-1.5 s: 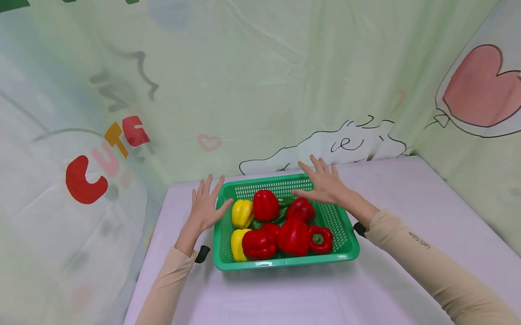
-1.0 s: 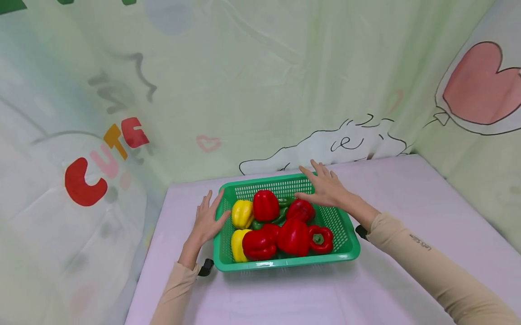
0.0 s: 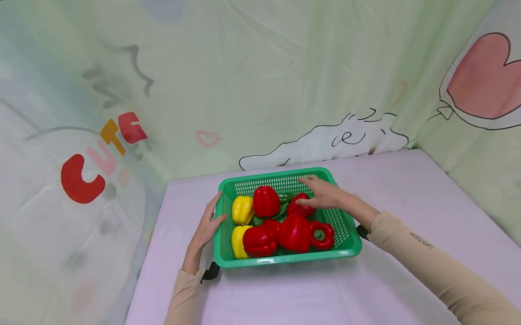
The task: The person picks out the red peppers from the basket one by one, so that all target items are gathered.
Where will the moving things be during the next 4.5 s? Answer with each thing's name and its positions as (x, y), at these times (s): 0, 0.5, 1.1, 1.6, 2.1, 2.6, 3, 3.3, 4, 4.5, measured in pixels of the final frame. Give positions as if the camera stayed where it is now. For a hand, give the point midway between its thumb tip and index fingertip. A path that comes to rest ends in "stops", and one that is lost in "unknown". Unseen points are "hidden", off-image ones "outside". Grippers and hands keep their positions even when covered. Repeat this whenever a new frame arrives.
red bell pepper: (300, 205) (300, 205) (299, 204) (299, 204) (298, 204) (301, 201) (304, 194) (309, 186) (319, 165) (332, 155)
right hand: (309, 190) (309, 195) (311, 196) (311, 197) (310, 197) (311, 191) (314, 186) (319, 180) (334, 158) (347, 148)

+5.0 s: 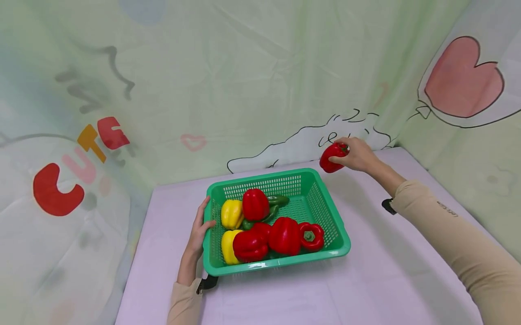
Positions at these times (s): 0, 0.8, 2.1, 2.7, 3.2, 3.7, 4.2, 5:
red bell pepper: (333, 158) (347, 168) (348, 168) (353, 167) (351, 166) (347, 167) stops
right hand: (345, 152) (359, 164) (361, 163) (363, 161) (365, 157) (357, 157) stops

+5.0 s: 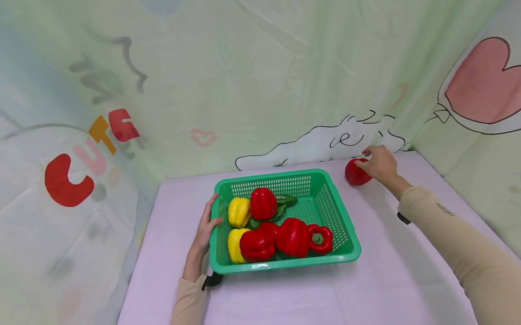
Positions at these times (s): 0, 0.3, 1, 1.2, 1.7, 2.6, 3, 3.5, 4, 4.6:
right hand: (373, 159) (373, 162) (373, 160) (372, 159) (362, 160) (328, 193) (324, 215) (328, 234) (329, 239) (328, 240)

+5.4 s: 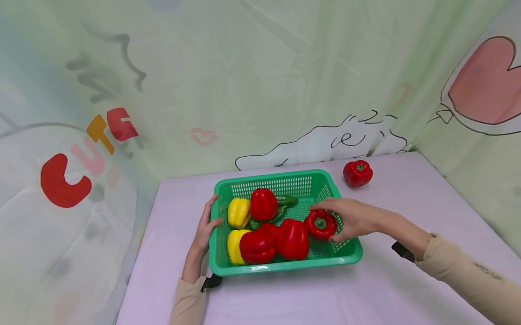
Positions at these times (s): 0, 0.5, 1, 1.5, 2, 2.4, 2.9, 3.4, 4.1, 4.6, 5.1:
red bell pepper: (321, 225) (323, 214) (332, 197) (354, 180) (371, 186) (374, 195) (371, 196) (369, 194) stops
right hand: (332, 226) (335, 214) (347, 197) (367, 179) (384, 185) (386, 191) (383, 193) (381, 191) (381, 192) (386, 183) (371, 178)

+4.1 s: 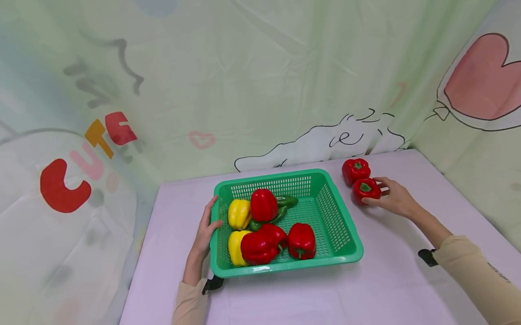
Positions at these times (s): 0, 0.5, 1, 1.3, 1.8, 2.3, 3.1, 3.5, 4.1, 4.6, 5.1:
red bell pepper: (301, 241) (301, 241) (301, 241) (301, 241) (301, 241) (301, 241) (303, 240) (304, 236) (300, 225) (298, 214) (302, 203)
right hand: (380, 190) (385, 181) (370, 177) (343, 192) (317, 219) (311, 240) (309, 240) (310, 234) (307, 225) (307, 213) (310, 200)

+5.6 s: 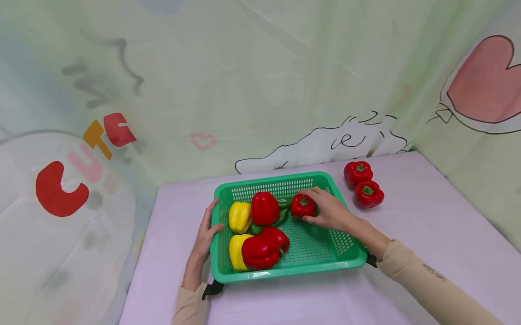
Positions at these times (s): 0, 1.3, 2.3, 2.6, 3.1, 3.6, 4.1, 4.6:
red bell pepper: (304, 207) (385, 203) (385, 223) (386, 223) (384, 222) (384, 218) (381, 215) (381, 214)
right hand: (313, 206) (402, 203) (400, 221) (399, 224) (398, 223) (401, 218) (400, 215) (396, 214)

